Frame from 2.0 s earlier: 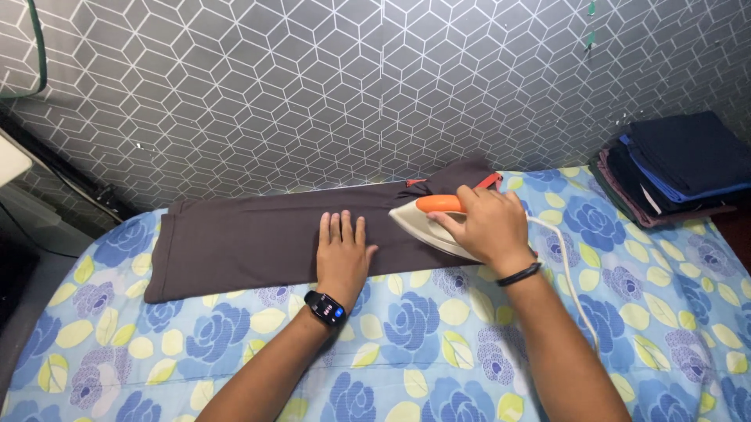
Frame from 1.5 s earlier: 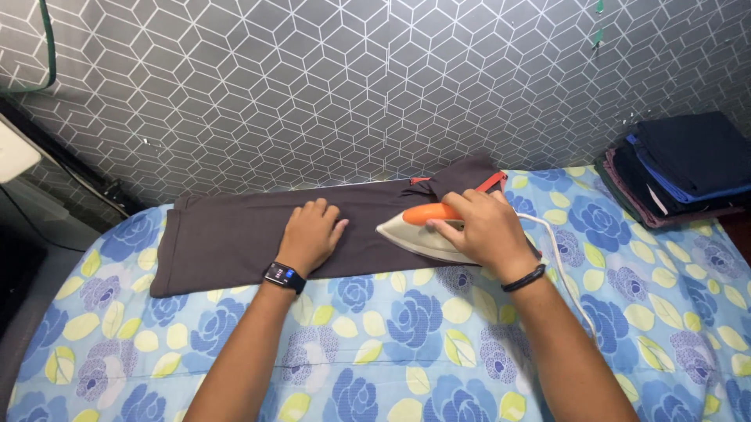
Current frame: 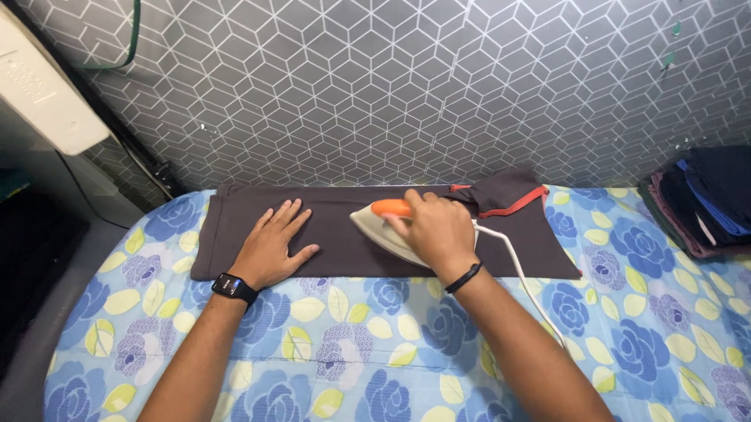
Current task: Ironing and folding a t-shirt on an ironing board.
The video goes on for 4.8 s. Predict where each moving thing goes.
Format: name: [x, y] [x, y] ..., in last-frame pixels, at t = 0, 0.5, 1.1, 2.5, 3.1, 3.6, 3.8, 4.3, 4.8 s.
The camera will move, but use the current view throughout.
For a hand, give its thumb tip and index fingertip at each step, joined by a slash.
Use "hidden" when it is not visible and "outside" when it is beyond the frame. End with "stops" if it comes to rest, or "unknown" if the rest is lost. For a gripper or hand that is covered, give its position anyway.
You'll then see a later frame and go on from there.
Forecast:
white and orange iron: [405, 233] [357, 251] [262, 248] [532, 254] [630, 245] [678, 200] [678, 208] [658, 219] [665, 217]
left hand: [316, 249]/[307, 211] [261, 222]/[258, 203] [213, 194]/[228, 186] [275, 227]/[270, 197] [275, 230]/[267, 199] [296, 274]/[289, 253] [266, 282]/[270, 254] [205, 274]/[229, 246] [193, 281]/[209, 256]
right hand: [385, 217]/[412, 206] [335, 240]/[363, 225] [235, 241]/[264, 223] [518, 239]/[561, 234] [618, 241]/[664, 236] [702, 216]/[719, 215] [692, 232]/[704, 226] [657, 248]/[684, 249] [579, 290]/[568, 264]

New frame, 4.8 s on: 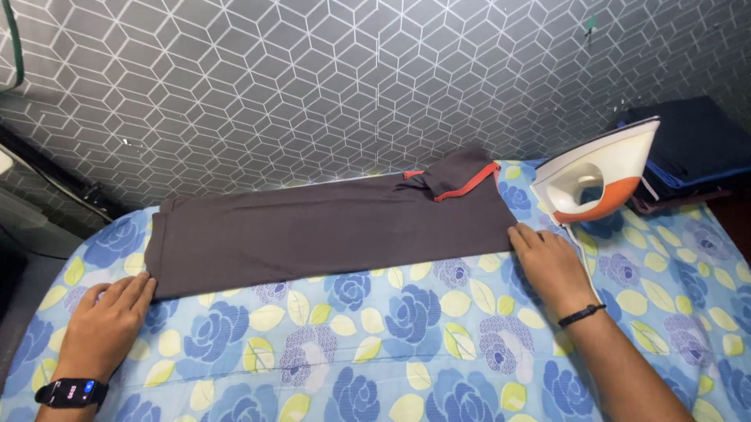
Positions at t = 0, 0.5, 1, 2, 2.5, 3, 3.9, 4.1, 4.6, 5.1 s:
dark grey t-shirt with red trim: [334, 231] [315, 265] [326, 271] [330, 268] [330, 269] [326, 268] [317, 272] stops
left hand: [135, 306]/[150, 277] [88, 353]/[95, 325] [290, 282]/[308, 261] [423, 242]/[428, 233] [424, 246]/[438, 232] [416, 286]/[408, 272] [392, 255]/[406, 234] [390, 251]/[396, 236] [395, 254]/[406, 240] [395, 263]/[399, 250]
right hand: [527, 253]/[514, 230] [534, 286]/[521, 265] [478, 239]/[469, 211] [481, 218]/[471, 206] [496, 236]/[486, 230] [481, 260]/[482, 256] [436, 225]/[436, 213] [417, 258]/[416, 217] [416, 253]/[409, 230] [419, 255]/[423, 215]

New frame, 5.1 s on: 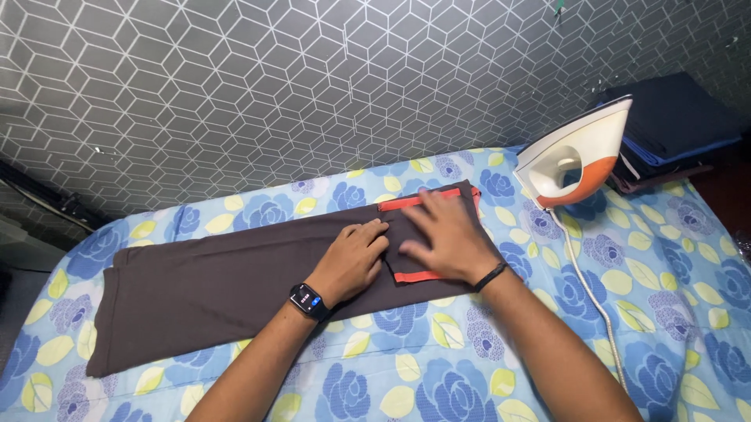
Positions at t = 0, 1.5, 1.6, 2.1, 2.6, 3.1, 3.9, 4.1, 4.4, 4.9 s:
white and orange iron: [574, 155] [431, 245] [434, 242] [446, 240] [458, 229] [441, 234] [432, 239] [430, 237] [434, 224] [424, 247]
left hand: [380, 258]/[383, 246] [386, 267]/[387, 255] [390, 265]/[386, 254] [401, 283]/[384, 265] [402, 285]/[400, 277] [412, 298]/[406, 286] [386, 266]/[389, 252] [368, 252]/[372, 231] [364, 252]/[366, 232] [361, 244]/[362, 223]
right hand: [404, 249]/[406, 208] [415, 222]/[445, 214] [419, 216]/[449, 209] [431, 231]/[446, 213] [451, 223]/[459, 198] [421, 221]/[453, 215] [392, 239]/[426, 231] [391, 233]/[427, 222] [401, 212]/[436, 207] [392, 239]/[421, 230]

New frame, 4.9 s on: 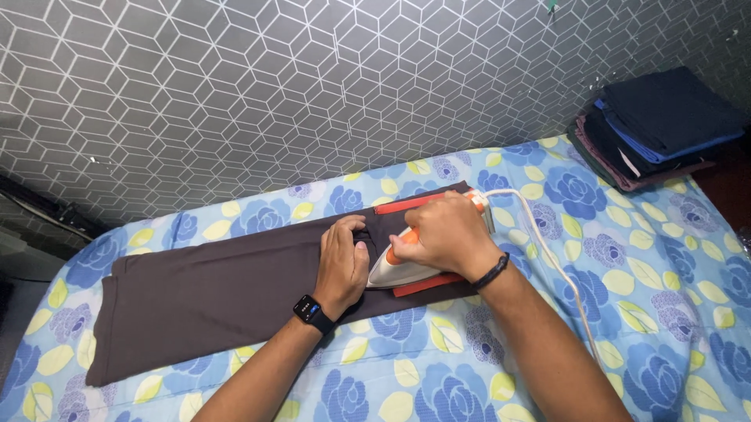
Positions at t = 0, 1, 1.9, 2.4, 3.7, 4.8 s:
white and orange iron: [422, 249] [428, 241] [517, 239] [540, 231] [420, 253] [557, 203]
left hand: [361, 246]/[361, 226] [363, 248]/[363, 228] [407, 289]/[401, 265] [406, 289]/[398, 267] [353, 229]/[360, 236] [389, 256]/[384, 253]
right hand: [390, 241]/[420, 231] [393, 228]/[422, 227] [487, 215]/[526, 204] [512, 194]/[554, 193] [393, 257]/[423, 235] [521, 181]/[560, 182]

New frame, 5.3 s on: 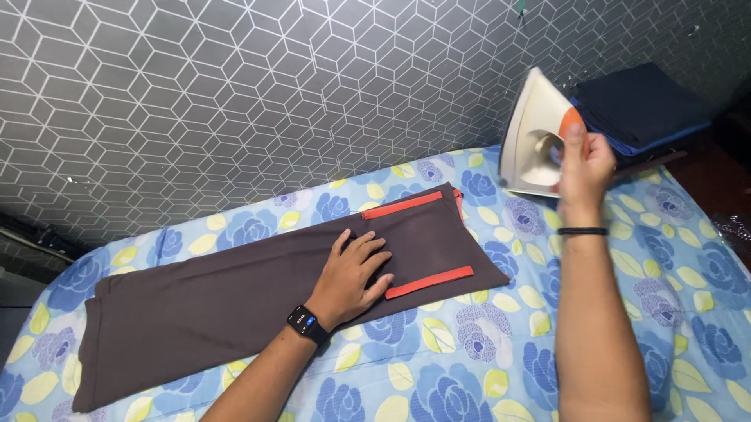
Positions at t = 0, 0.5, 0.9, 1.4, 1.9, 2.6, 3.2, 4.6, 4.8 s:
dark grey t-shirt with red trim: [293, 285] [293, 285] [293, 285] [285, 282] [288, 282] [287, 284] [287, 284] [271, 290] [298, 284]
left hand: [389, 279]/[386, 256] [380, 254]/[374, 227] [362, 219]/[358, 205] [362, 214]/[358, 212] [357, 214]/[355, 213] [364, 223]/[361, 220] [203, 242]/[179, 224] [113, 275]/[98, 266] [191, 258]/[182, 254]
right hand: [570, 128]/[564, 144] [570, 155]/[570, 149] [530, 157]/[553, 147] [401, 216]/[399, 203] [402, 215]/[399, 204] [378, 240]/[370, 217] [367, 246]/[366, 216] [278, 263]/[273, 245] [228, 260]/[216, 259]

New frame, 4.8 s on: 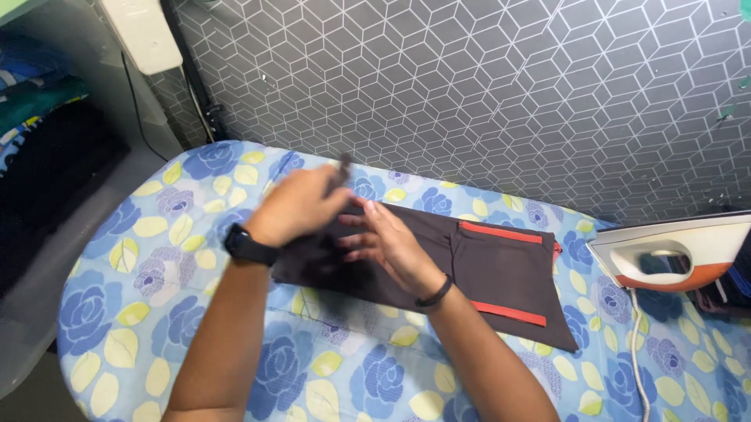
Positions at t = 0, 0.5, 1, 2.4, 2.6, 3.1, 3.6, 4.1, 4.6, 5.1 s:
dark grey t-shirt with red trim: [417, 260] [428, 257] [476, 276] [480, 277] [470, 268] [466, 272] [469, 250] [479, 250] stops
left hand: [347, 192]/[337, 185] [387, 197]/[386, 194] [389, 207]/[377, 204] [417, 221]/[402, 223] [408, 212]/[395, 213] [401, 217]/[391, 213] [404, 190]/[394, 193] [414, 276]/[408, 251] [385, 280]/[384, 275] [462, 241]/[460, 216]
right hand: [372, 210]/[354, 203] [431, 230]/[422, 213] [562, 265]/[549, 247] [573, 249]/[589, 256] [556, 251]/[571, 259] [556, 246]/[569, 256] [567, 221]/[581, 227] [511, 281]/[523, 251] [490, 316]/[490, 278] [476, 230]/[478, 212]

